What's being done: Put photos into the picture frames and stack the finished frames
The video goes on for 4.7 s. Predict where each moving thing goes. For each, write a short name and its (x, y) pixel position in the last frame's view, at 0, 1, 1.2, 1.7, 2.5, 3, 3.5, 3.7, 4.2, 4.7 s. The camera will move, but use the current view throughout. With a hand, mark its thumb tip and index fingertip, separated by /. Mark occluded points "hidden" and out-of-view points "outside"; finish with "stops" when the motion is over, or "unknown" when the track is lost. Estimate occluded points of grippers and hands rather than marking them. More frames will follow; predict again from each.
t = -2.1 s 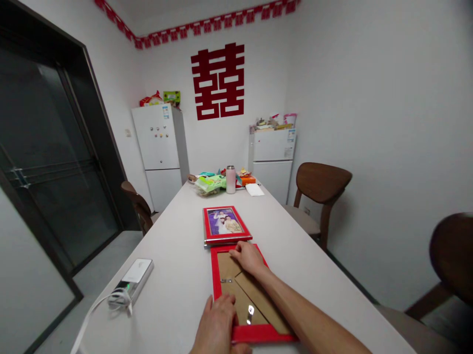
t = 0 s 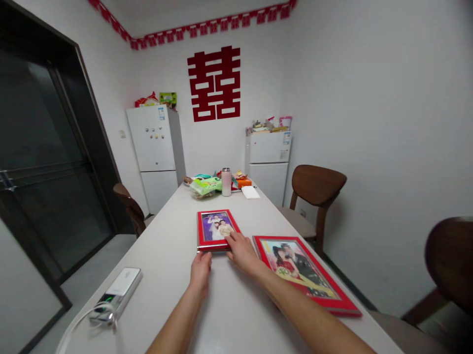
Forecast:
red picture frame for family photo: (219, 227) (225, 304) (223, 305) (223, 303) (224, 305) (225, 306) (226, 307) (230, 309) (228, 313) (232, 308)
brown backing board with stand: hidden (224, 307) (222, 307) (220, 303) (221, 305) (220, 306) (222, 306) (222, 307) (175, 300) (161, 309)
purple family photo with cream backing sheet: (218, 226) hidden hidden hidden hidden hidden hidden hidden (229, 305) (229, 305)
right hand: (229, 252)/(225, 239) (246, 286)/(238, 272) (245, 296)/(237, 278) (247, 296)/(239, 283) (202, 290)/(204, 294) (227, 326)/(213, 320) (228, 319)/(220, 300) (233, 312)/(223, 292) (227, 294)/(222, 281) (252, 300)/(248, 280)

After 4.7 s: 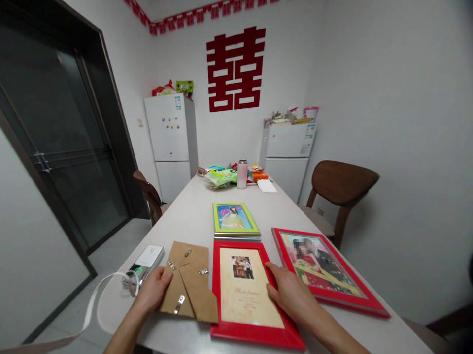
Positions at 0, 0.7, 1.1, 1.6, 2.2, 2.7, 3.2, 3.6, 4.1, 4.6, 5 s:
red picture frame for family photo: (250, 288) (259, 281) (253, 284) stops
brown backing board with stand: (187, 280) (186, 278) (186, 278) (186, 278) (186, 278) (186, 278) (186, 278) (186, 278) (186, 278) (229, 270) (252, 280)
purple family photo with cream backing sheet: (248, 284) (251, 270) (214, 269) (214, 279) (214, 270) (243, 273) (250, 279) (249, 282) (250, 282) (250, 282) hidden
left hand: (175, 271)/(175, 274) (283, 320)/(272, 273) (204, 277)/(198, 253) (190, 292)/(192, 272) (217, 305)/(224, 272) (220, 273)/(213, 257) (232, 311)/(230, 279) (212, 316)/(213, 282) (173, 319)/(176, 287) (220, 309)/(217, 275) (241, 315)/(241, 287)
right hand: (271, 283)/(266, 266) (270, 262)/(268, 243) (276, 269)/(273, 251) (273, 277)/(267, 268) (224, 262)/(217, 255) (259, 261)/(255, 244) (262, 262)/(252, 248) (254, 263)/(253, 251) (194, 311)/(188, 281) (256, 296)/(239, 273) (280, 309)/(260, 292)

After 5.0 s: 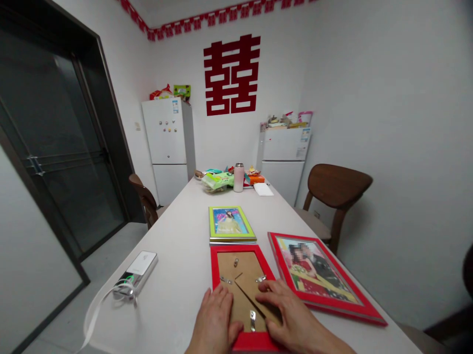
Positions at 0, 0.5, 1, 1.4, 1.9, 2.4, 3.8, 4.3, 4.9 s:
red picture frame for family photo: (248, 293) (246, 290) (246, 290) (245, 290) (245, 291) (244, 291) (302, 277) (332, 265) (318, 265)
brown backing board with stand: (247, 288) (245, 289) (245, 289) (245, 289) (245, 289) (245, 289) (285, 269) hidden hidden
purple family photo with cream backing sheet: hidden hidden hidden hidden hidden hidden hidden (330, 264) (316, 263)
left hand: (235, 325)/(235, 295) outside/(239, 302) outside/(239, 303) outside/(240, 306) outside/(242, 312) outside/(242, 315) (315, 324)/(289, 297) (314, 288)/(307, 283) (268, 283)/(262, 269)
right hand: (275, 319)/(255, 300) (267, 281)/(259, 277) (259, 275)/(252, 273) (232, 256)/(234, 259) (228, 263)/(230, 267) (227, 280)/(224, 284) unknown

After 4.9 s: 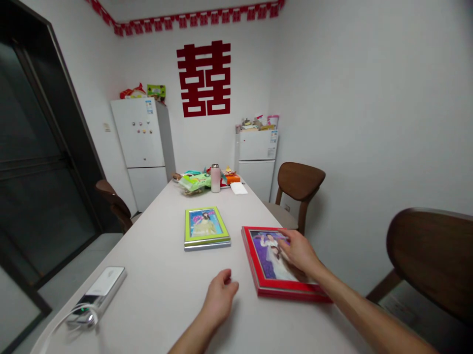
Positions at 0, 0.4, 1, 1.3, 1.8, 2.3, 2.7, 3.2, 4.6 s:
lime green picture frame: (205, 225) (204, 225) (203, 267) (215, 277) (208, 300) (206, 298) stops
blue photo of girl in yellow dress with cream backing sheet: (205, 224) (203, 225) (206, 261) hidden hidden hidden hidden hidden hidden
left hand: (237, 283)/(233, 270) (202, 264)/(199, 261) (183, 270)/(183, 262) (204, 331)/(206, 296) outside/(232, 343) outside/(206, 333) outside/(202, 331) outside/(203, 336) outside/(189, 330)
right hand: (275, 239)/(273, 232) (210, 249)/(205, 238) (208, 258)/(209, 242) (231, 248)/(234, 231) (231, 293)/(228, 266) (228, 289)/(221, 281) (223, 279)/(218, 279) (183, 296)/(182, 298) (207, 332)/(198, 330)

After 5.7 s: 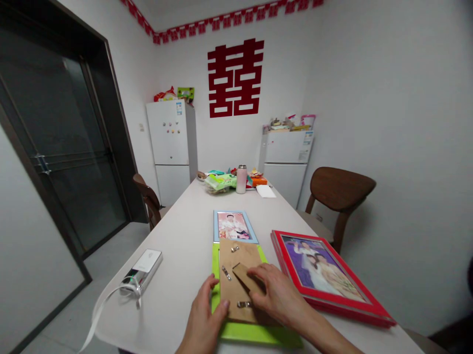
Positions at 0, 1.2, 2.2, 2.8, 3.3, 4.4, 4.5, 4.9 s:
light brown backing board with stand: (245, 279) (188, 285) (180, 277) (180, 277) (180, 277) (180, 277) (180, 277) (183, 282)
blue photo of girl in yellow dress with cream backing sheet: hidden (247, 285) (204, 272) (210, 283) (210, 281) (245, 285) stops
left hand: (226, 302)/(221, 282) (172, 283)/(172, 271) (188, 283)/(181, 260) (183, 301)/(186, 285) (209, 317)/(211, 284) (230, 322)/(228, 292) (231, 324)/(230, 293) (198, 324)/(199, 288)
right hand: (253, 292)/(245, 277) (272, 283)/(264, 260) (270, 278)/(264, 259) (260, 284)/(255, 266) (224, 277)/(216, 269) (258, 267)/(248, 258) (257, 266)/(249, 260) (244, 269)/(244, 259)

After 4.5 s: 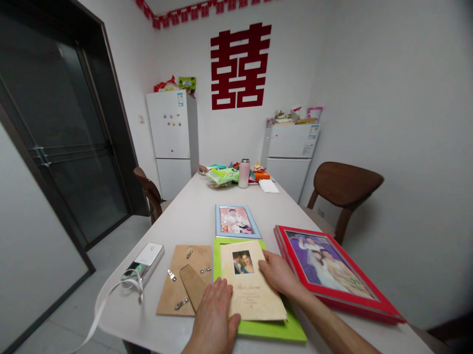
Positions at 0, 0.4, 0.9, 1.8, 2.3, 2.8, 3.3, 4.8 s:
light brown backing board with stand: (187, 279) (187, 279) (185, 279) (253, 268) (253, 278) (248, 280) stops
left hand: (234, 318)/(233, 288) (201, 318)/(202, 283) (176, 313)/(174, 285) (240, 300)/(234, 264) (247, 314)/(243, 287) (250, 333)/(243, 302) (247, 332)/(242, 304) (245, 335)/(242, 312)
right hand: (261, 261)/(252, 255) (248, 264)/(247, 253) (197, 305)/(191, 274) (285, 290)/(268, 264) (281, 312)/(263, 288) (267, 270)/(262, 274) (269, 273)/(265, 278) (229, 266)/(228, 269)

